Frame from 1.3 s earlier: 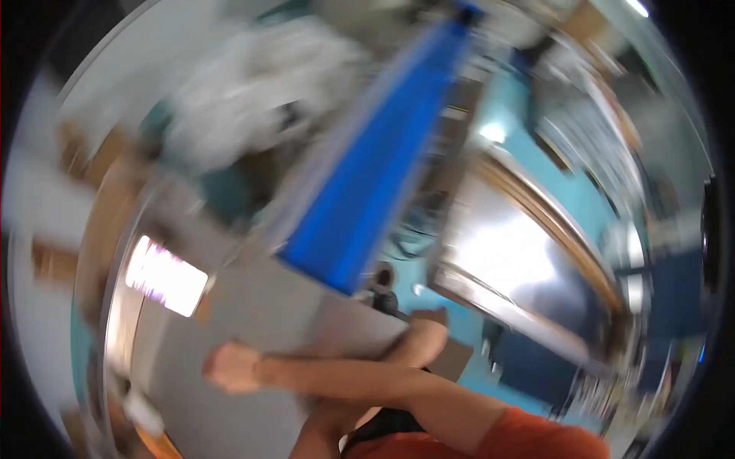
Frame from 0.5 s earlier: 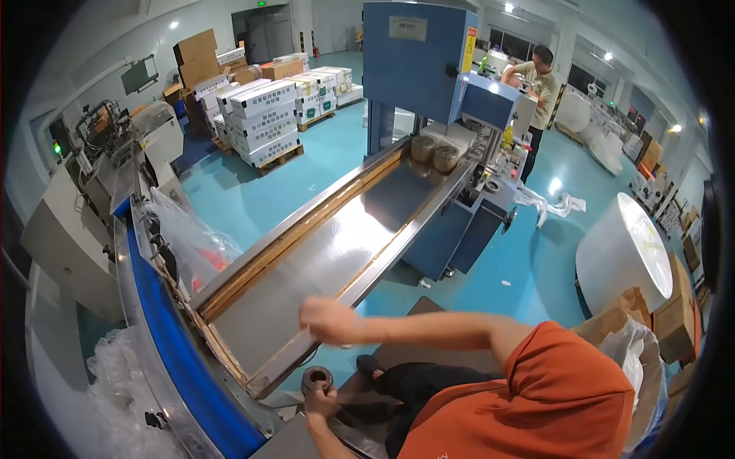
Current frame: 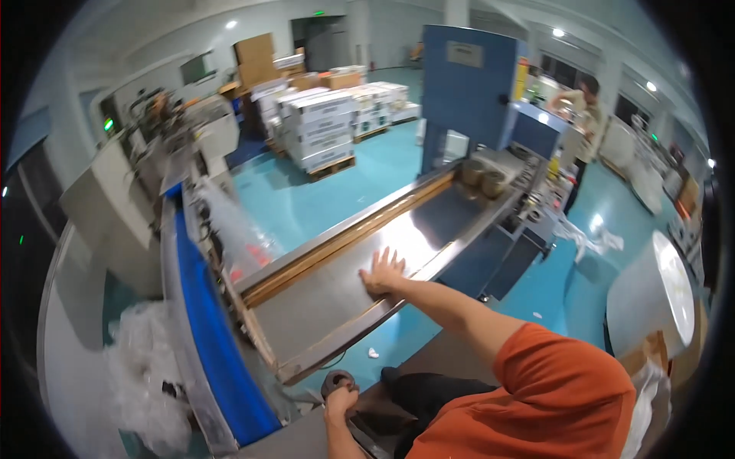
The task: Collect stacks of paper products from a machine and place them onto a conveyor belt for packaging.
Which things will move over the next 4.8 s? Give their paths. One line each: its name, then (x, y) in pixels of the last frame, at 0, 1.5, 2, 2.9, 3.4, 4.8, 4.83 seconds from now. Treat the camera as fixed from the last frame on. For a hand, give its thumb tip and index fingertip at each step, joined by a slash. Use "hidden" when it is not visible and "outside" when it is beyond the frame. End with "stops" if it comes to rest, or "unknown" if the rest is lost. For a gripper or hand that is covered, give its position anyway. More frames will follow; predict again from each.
left hand: (358, 386)/(348, 385) (557, 234)/(554, 225) (554, 212)/(547, 210) stops
right hand: (360, 271)/(379, 250) (589, 364)/(592, 363) (589, 305)/(589, 309) (580, 253)/(580, 256) (583, 261)/(584, 265) (587, 256)/(589, 261) (587, 256)/(589, 261)

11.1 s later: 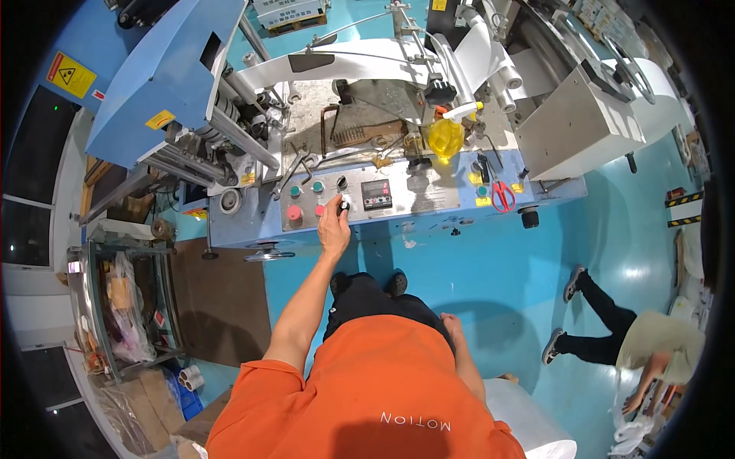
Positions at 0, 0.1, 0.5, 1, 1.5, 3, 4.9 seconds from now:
left hand: (343, 211)/(338, 196) (342, 211)/(337, 196) (346, 212)/(336, 196) (346, 210)/(339, 196) (349, 211)/(336, 196) (348, 212)/(335, 199) (490, 298)/(492, 300)
right hand: (441, 313)/(439, 316) (440, 313)/(439, 316) (441, 314)/(440, 317) (441, 313)/(440, 316) (441, 312)/(440, 316) (440, 315)/(438, 318) (608, 215)/(617, 215)

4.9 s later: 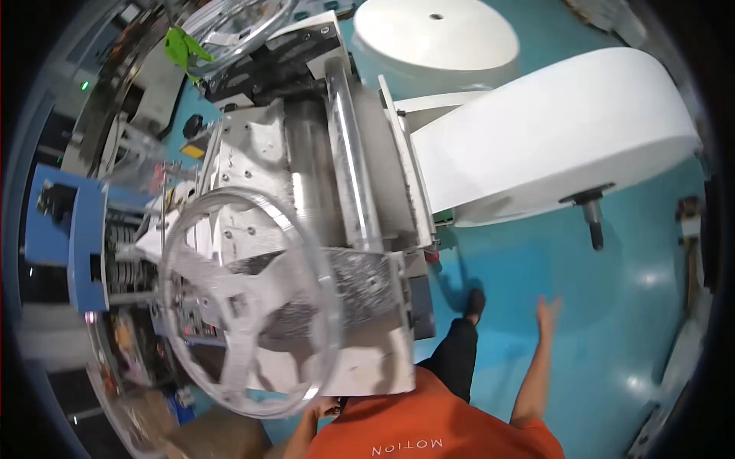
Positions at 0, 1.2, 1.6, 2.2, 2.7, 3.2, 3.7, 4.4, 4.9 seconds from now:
paper roll spindle with black handle: (595, 229) (582, 227) (581, 225) (578, 240) (578, 235) (581, 231) stops
left hand: (333, 397)/(336, 399) (480, 367)/(470, 372) (480, 374)/(468, 380) (470, 376)/(463, 381) (457, 377)/(457, 379) (492, 336)/(474, 348) (487, 346)/(482, 351) (494, 349)/(493, 364) (496, 335)/(496, 350)
right hand: (541, 297)/(558, 293) (573, 237)/(577, 234) (570, 235)/(575, 231) (578, 245)/(575, 245) (583, 236)/(566, 241) (570, 238)/(577, 237) (569, 238)/(570, 236) stops

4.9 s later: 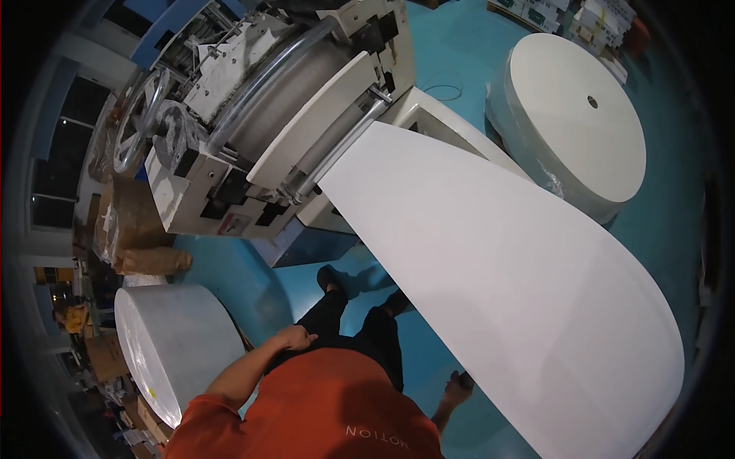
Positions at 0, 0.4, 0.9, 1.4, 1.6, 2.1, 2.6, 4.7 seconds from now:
black star-shaped adjustment knob: hidden hidden hidden (244, 112) (244, 112) (253, 125) (237, 132) (217, 132)
left hand: (317, 337)/(308, 345) (317, 332)/(307, 340) (317, 260)/(313, 257) (231, 298)/(232, 308) (214, 298)/(217, 310) (195, 263)/(200, 275) (169, 226)/(170, 237) (158, 222)/(153, 228)
right hand: (454, 373)/(458, 371) (459, 369)/(466, 370) (453, 360)/(464, 366) (333, 314)/(345, 314) (238, 247)/(245, 241) (220, 117)/(227, 123) (221, 124)/(230, 131) (225, 131)/(221, 130)

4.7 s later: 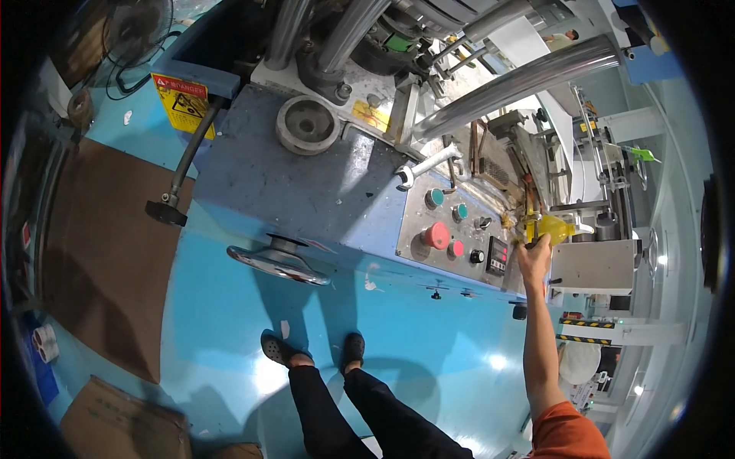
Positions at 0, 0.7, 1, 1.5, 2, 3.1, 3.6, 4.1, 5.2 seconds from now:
right hand: (525, 240)/(539, 240) (525, 242)/(536, 239) (525, 240)/(539, 237) (525, 240)/(540, 236) (526, 240)/(541, 232) (527, 237)/(540, 230) (528, 235)/(540, 231) (527, 235)/(539, 231) (540, 235)/(535, 230)

